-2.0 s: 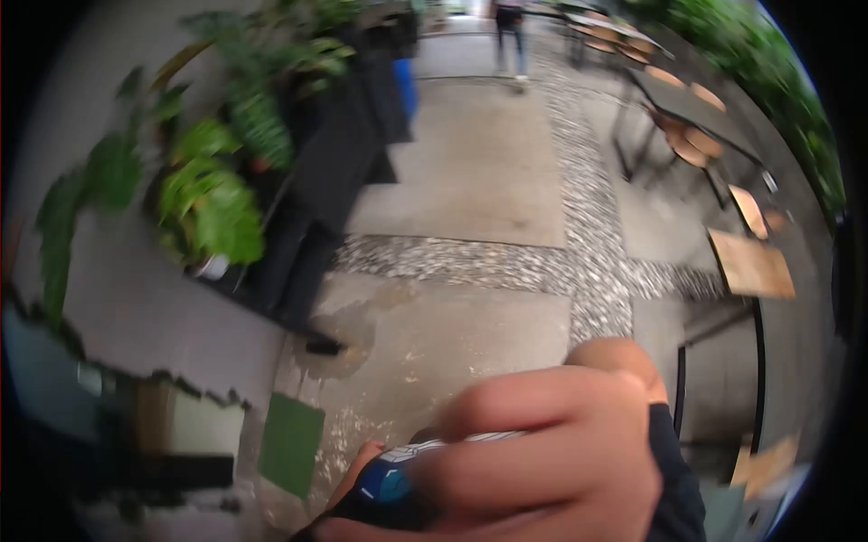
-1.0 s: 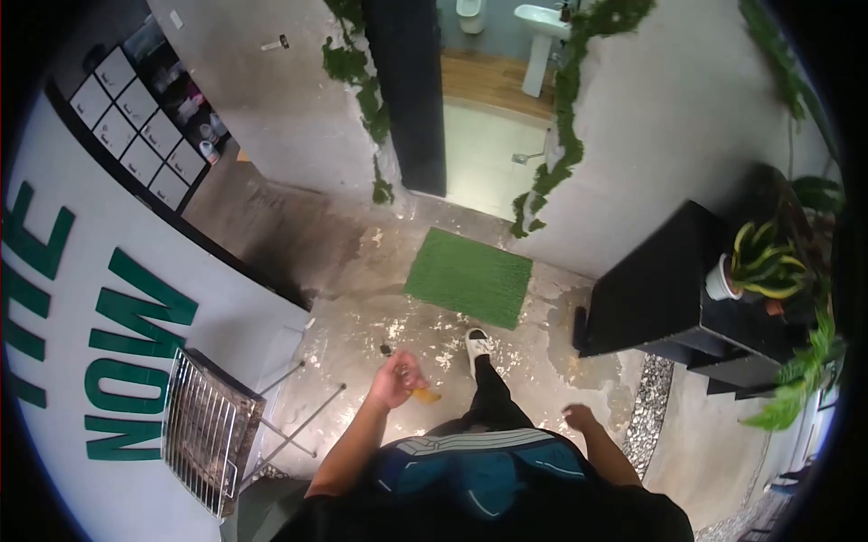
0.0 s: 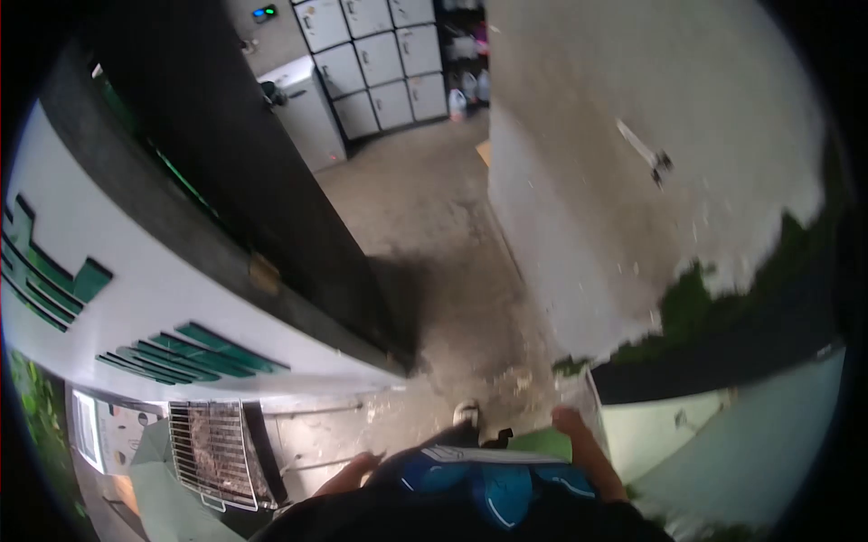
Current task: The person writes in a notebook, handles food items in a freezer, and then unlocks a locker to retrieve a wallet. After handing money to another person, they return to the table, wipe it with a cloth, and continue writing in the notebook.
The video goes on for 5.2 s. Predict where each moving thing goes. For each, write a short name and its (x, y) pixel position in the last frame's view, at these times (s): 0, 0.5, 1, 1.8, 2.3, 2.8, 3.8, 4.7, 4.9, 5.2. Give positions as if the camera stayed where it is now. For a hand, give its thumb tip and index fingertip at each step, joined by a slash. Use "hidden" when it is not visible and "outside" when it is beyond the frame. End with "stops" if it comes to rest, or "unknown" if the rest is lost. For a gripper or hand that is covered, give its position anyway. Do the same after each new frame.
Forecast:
keys with yellow-orange keychain: (381, 429) (426, 318) (398, 279) hidden hidden (443, 66) (557, 44) (609, 43) (622, 42) (628, 42)
left hand: (383, 461)/(383, 456) (421, 325)/(420, 324) (393, 288)/(393, 289) (364, 142)/(363, 150) (370, 109)/(367, 113) (441, 64)/(440, 66) (554, 42)/(554, 44) (610, 42)/(610, 44) (626, 41)/(624, 43) (631, 43)/(630, 45)
right hand: (554, 415)/(553, 413) (559, 279)/(559, 281) (492, 178)/(491, 181) (468, 108)/(470, 111) (486, 96)/(488, 99) (500, 104)/(500, 107) (577, 64)/(577, 66) (627, 56)/(627, 57) (635, 58)/(635, 59) (645, 61)/(645, 62)

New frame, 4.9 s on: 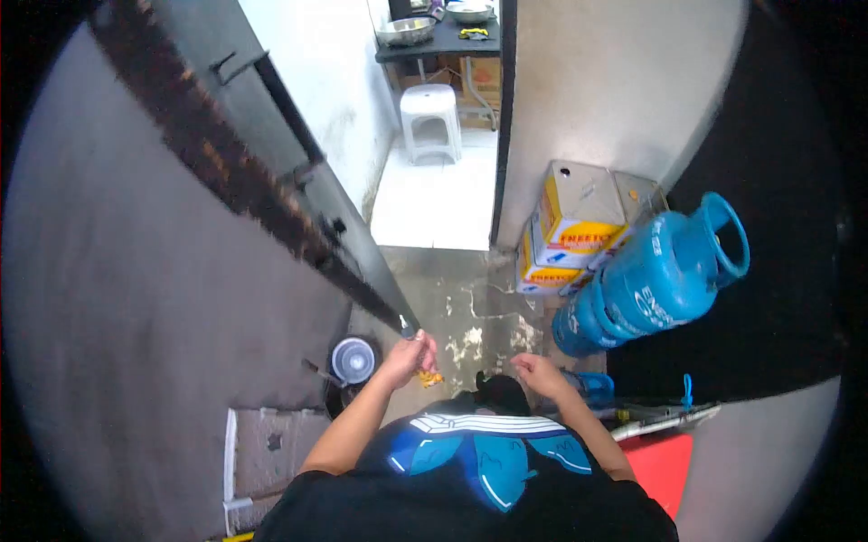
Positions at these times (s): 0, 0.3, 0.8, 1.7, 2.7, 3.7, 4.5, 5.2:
keys with yellow-orange keychain: (429, 373) (391, 264) (385, 259) hidden hidden (402, 193) (490, 101) (539, 64)
left hand: (423, 332)/(434, 354) (405, 256)/(413, 271) (393, 244)/(404, 257) (539, 332)/(528, 327) (554, 339)/(542, 334) (408, 189)/(397, 195) (483, 84)/(483, 88) (539, 58)/(545, 61)
right hand: (519, 369)/(514, 362) (502, 274)/(498, 271) (470, 204)/(463, 202) (459, 415)/(458, 417) (409, 429)/(410, 428) (473, 276)/(480, 285) (494, 85)/(487, 89) (545, 45)/(543, 46)

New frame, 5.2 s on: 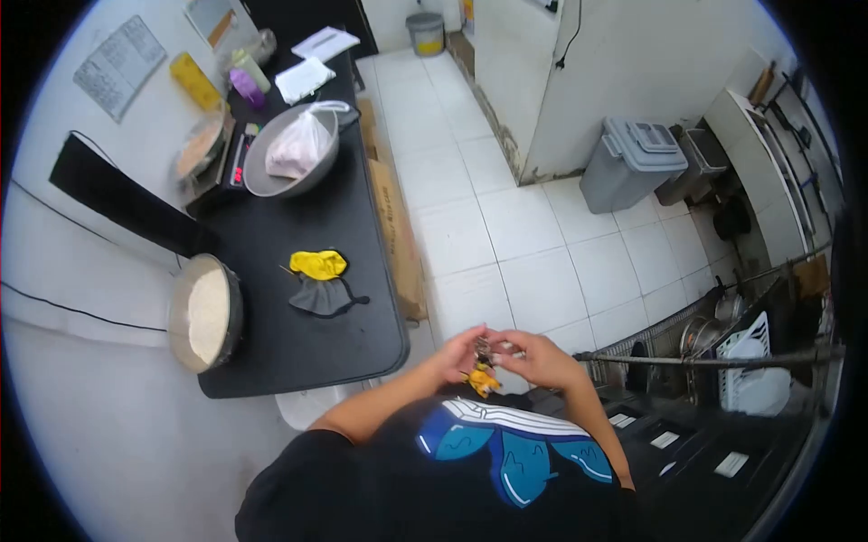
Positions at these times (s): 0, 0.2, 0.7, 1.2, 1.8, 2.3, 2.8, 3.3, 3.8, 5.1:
keys with yellow-orange keychain: (483, 374) (481, 320) (493, 166) (432, 99) (288, 111) (276, 112) stops
yellow and gray cloth: (347, 117) (347, 117) (347, 117) (347, 117) (347, 117) (347, 117) (326, 121) (326, 110) (292, 34) (279, 67)
left hand: (484, 328)/(499, 341) (477, 275)/(485, 282) (501, 142)/(501, 155) (432, 77)/(434, 83) (287, 97)/(288, 100) (276, 101)/(264, 110) (343, 93)/(333, 94) (323, 90)/(314, 95) (282, 30)/(279, 31) (278, 66)/(271, 68)
right hand: (501, 359)/(494, 346) (523, 276)/(516, 270) (556, 130)/(552, 133) (490, 57)/(488, 61) (421, 31)/(420, 34) (380, 27)/(380, 30) (344, 32)/(343, 35) (339, 39)/(337, 43) (299, 21)/(298, 24) (289, 52)/(284, 57)

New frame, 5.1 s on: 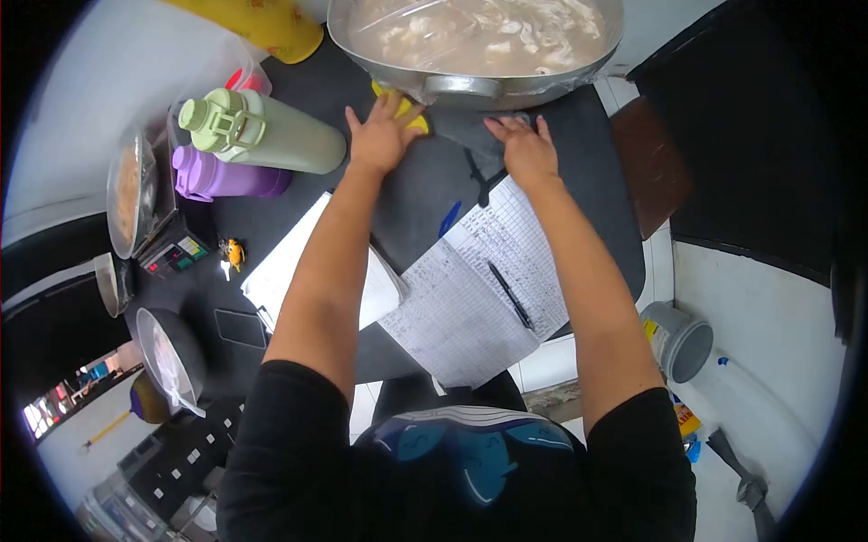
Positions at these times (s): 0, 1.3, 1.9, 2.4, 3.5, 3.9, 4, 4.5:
yellow and gray cloth: (437, 123) (446, 138) stops
black pen: (510, 294) (554, 359) (656, 384) (662, 298) (488, 398) (536, 493) (549, 501) (640, 343)
left hand: (420, 131)/(421, 104) (383, 403)/(382, 393) (364, 409)/(364, 407) (468, 423)/(465, 416) (583, 451)/(584, 448) (642, 432)/(644, 426) (642, 433)/(644, 428) (597, 460)/(595, 460)
right hand: (506, 137)/(489, 122) (552, 359)/(558, 344) (650, 379)/(650, 367) (669, 289)/(642, 287) (477, 418)/(484, 411) (537, 504)/(540, 497) (551, 511)/(555, 506) (619, 358)/(623, 359)

